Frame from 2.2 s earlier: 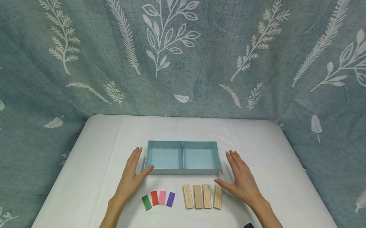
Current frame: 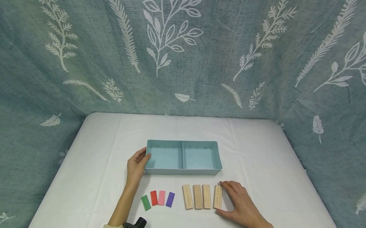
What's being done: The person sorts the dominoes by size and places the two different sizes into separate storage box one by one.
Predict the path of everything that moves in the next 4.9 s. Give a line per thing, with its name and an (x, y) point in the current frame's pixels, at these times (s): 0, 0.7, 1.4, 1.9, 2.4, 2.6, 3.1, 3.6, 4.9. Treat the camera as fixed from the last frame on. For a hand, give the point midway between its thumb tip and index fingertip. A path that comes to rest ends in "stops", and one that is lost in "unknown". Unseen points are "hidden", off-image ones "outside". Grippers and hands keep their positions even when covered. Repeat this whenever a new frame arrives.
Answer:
large wooden domino block: (218, 197) (218, 197) (219, 194) (219, 188) (214, 176) (210, 171) (207, 165) (199, 153) (187, 157)
right hand: (220, 193) (219, 194) (221, 192) (221, 185) (217, 173) (214, 169) (210, 162) (203, 151) (191, 155)

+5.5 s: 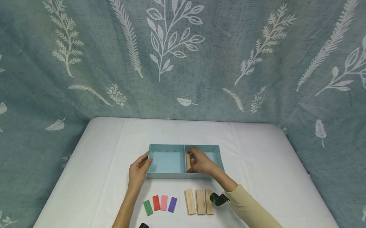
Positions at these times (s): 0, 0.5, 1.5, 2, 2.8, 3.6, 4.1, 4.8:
right hand: (191, 160) (192, 161) (192, 161) (198, 158) (217, 173) (214, 199) (213, 200) (214, 198)

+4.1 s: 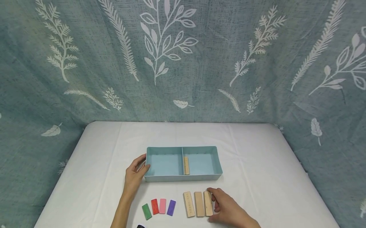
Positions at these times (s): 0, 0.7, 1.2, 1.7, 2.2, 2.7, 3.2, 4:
large wooden domino block: (208, 203) (211, 201) (212, 194) (212, 175) (205, 158) (198, 160) (195, 162) (191, 165)
right hand: (211, 202) (213, 199) (214, 191) (215, 173) (208, 157) (201, 158) (199, 160) (195, 163)

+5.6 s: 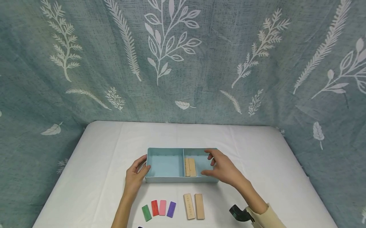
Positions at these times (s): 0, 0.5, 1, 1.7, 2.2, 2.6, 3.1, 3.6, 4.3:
large wooden domino block: (200, 206) (200, 206) (200, 206) (200, 206) (200, 207) (199, 206) (201, 205) (205, 194) (200, 167)
right hand: (206, 161) (209, 179) (207, 201) (204, 208) (202, 206) (201, 205) (204, 203) (207, 191) (204, 165)

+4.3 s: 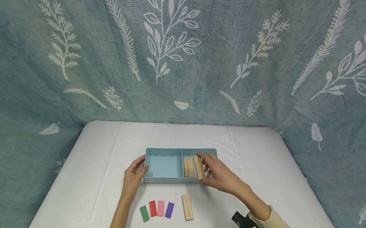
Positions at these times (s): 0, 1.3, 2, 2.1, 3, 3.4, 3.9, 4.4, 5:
right hand: (202, 165) (201, 164) (199, 166) (199, 166) (204, 158) (201, 174) (196, 197) (194, 203) (192, 206)

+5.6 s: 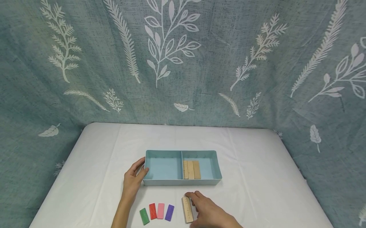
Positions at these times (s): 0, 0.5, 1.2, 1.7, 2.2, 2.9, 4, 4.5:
large wooden domino block: (188, 210) (188, 209) (191, 206) (198, 198) (208, 183) (210, 164) (203, 167) (202, 169)
right hand: (192, 208) (191, 207) (195, 203) (201, 196) (209, 181) (213, 162) (206, 166) (207, 167)

